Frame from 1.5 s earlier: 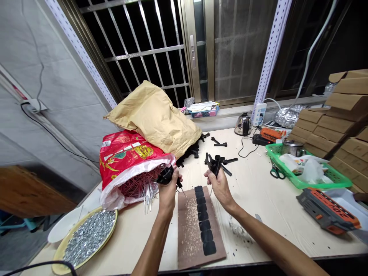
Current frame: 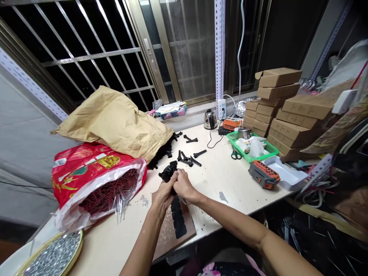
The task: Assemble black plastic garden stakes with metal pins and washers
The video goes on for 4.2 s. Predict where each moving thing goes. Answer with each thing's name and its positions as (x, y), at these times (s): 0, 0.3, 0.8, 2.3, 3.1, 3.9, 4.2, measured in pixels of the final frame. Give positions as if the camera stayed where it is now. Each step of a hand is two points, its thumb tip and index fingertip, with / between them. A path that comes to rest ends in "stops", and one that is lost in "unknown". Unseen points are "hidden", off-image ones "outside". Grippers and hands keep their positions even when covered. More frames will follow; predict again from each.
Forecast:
bunch of black plastic stakes: (169, 172) (162, 162) (179, 167) stops
black plastic stake with metal pin: hidden hidden hidden (178, 188) (173, 191) (184, 187) (187, 186)
left hand: (178, 170)/(178, 170) (172, 166)/(167, 162) (180, 171)/(178, 160) (143, 205)/(145, 201) (144, 199)/(145, 200) (157, 194)/(156, 194) (158, 192)/(158, 193)

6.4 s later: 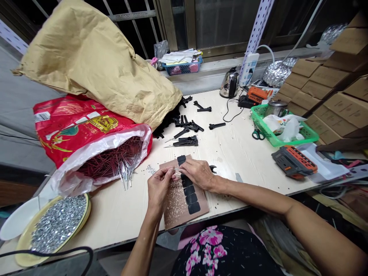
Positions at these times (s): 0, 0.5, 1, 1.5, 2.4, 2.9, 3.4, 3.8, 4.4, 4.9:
black plastic stake with metal pin: (205, 169) (205, 163) (206, 157) (205, 157) (206, 157) hidden hidden hidden (233, 163) (233, 163)
black plastic stake with metal pin: hidden hidden hidden hidden hidden hidden hidden (185, 149) (187, 153) (189, 158)
left hand: (174, 169)/(174, 169) (176, 169)/(175, 168) (168, 175)/(166, 170) (169, 177)/(168, 171) (168, 177)/(168, 171) (167, 179)/(167, 173) (143, 180)/(146, 176) (146, 175)/(150, 174) (149, 170)/(150, 170) (156, 168)/(157, 166)
right hand: (181, 170)/(182, 170) (180, 172)/(181, 171) (187, 159)/(188, 159) (191, 172)/(193, 175) (190, 175)/(193, 179) (201, 157)/(203, 157) (173, 147)/(174, 148) (172, 150)/(172, 151) (164, 167)/(162, 166) (171, 164)/(170, 165)

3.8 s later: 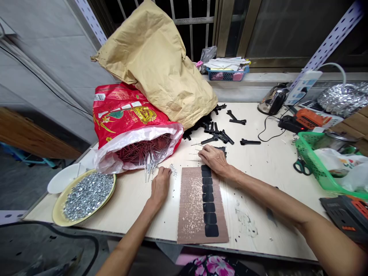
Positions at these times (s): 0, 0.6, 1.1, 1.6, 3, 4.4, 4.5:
black plastic stake with metal pin: (214, 158) (217, 164) (221, 171) (228, 176) (235, 180) hidden hidden
left hand: (170, 172)/(173, 172) (181, 172)/(179, 171) (188, 173)/(187, 169) (197, 173)/(195, 173) (195, 178)/(191, 171) (177, 176)/(176, 172) (168, 175)/(169, 172)
right hand: (201, 155)/(200, 156) (194, 173)/(191, 170) (203, 173)/(200, 172) (205, 174)/(206, 174) (220, 189)/(220, 193) (206, 153)/(208, 153) (203, 152)/(204, 153)

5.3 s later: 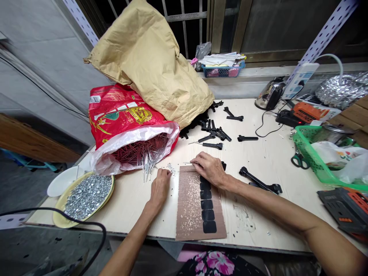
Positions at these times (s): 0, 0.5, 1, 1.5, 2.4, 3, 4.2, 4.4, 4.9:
black plastic stake with metal pin: (213, 165) (208, 173) (212, 175) (218, 174) (224, 175) (224, 177) (233, 168) (235, 184) (237, 185)
left hand: (170, 174)/(170, 175) (163, 177)/(170, 180) (175, 172)/(177, 173) (181, 171)/(183, 171) (190, 173)/(189, 174) (193, 173)/(192, 176) (194, 176)/(191, 169) stops
right hand: (195, 164)/(192, 163) (188, 173)/(184, 170) (188, 174)/(184, 172) (193, 172)/(190, 171) (199, 174)/(199, 173) (201, 174)/(203, 174) (216, 175)/(216, 178) (218, 189)/(218, 192) (218, 188)/(220, 194)

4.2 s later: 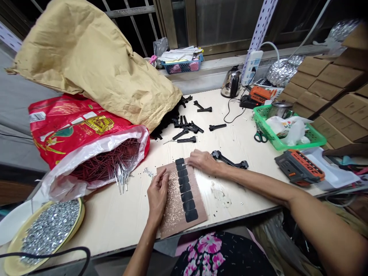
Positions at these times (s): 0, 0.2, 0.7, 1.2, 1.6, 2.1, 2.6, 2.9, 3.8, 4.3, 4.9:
black plastic stake with metal pin: (206, 159) (209, 173) (210, 173) (229, 168) (244, 164) stops
black plastic stake with metal pin: (186, 140) (186, 140) (186, 140) (186, 140) (186, 140) (189, 144) (183, 162) (187, 161) (194, 163) (193, 169) (202, 157)
left hand: (168, 176)/(166, 170) (166, 176)/(166, 170) (166, 175)/(165, 170) (165, 177)/(165, 172) (152, 179)/(153, 176) (143, 174)/(146, 173) (147, 171)/(148, 171) (152, 170)/(153, 170) (160, 170)/(161, 170) (166, 170)/(166, 170) (167, 178)/(165, 171)
right hand: (191, 169)/(192, 172) (193, 182)/(195, 185) (193, 181)/(196, 186) (213, 187)/(217, 187) (180, 145)/(182, 144) (177, 143)/(177, 144) (161, 167)/(161, 166) (166, 166)/(166, 166) (169, 169)/(174, 168) (175, 169)/(177, 171) (189, 161)/(190, 161)

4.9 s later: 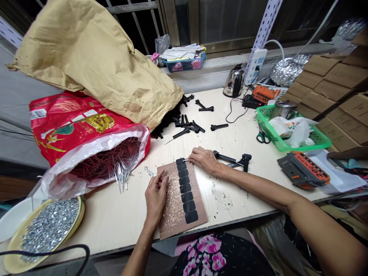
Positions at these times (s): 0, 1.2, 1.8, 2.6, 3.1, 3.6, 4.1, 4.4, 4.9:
black plastic stake with metal pin: (202, 157) (210, 180) (215, 170) (241, 195) (241, 195) (241, 195) hidden hidden hidden
black plastic stake with metal pin: (181, 133) (181, 133) (181, 133) (183, 137) (191, 147) (188, 159) (177, 171) (176, 172) (190, 167)
left hand: (168, 178)/(165, 171) (167, 178)/(166, 171) (166, 178)/(165, 171) (137, 184)/(139, 179) unknown
right hand: (189, 161)/(191, 161) (194, 191)/(198, 194) (202, 175)/(200, 175) (171, 141)/(172, 141) (176, 150)/(172, 150) (171, 162)/(165, 161) (156, 176)/(152, 175) (153, 178)/(148, 176) (171, 167)/(167, 166)

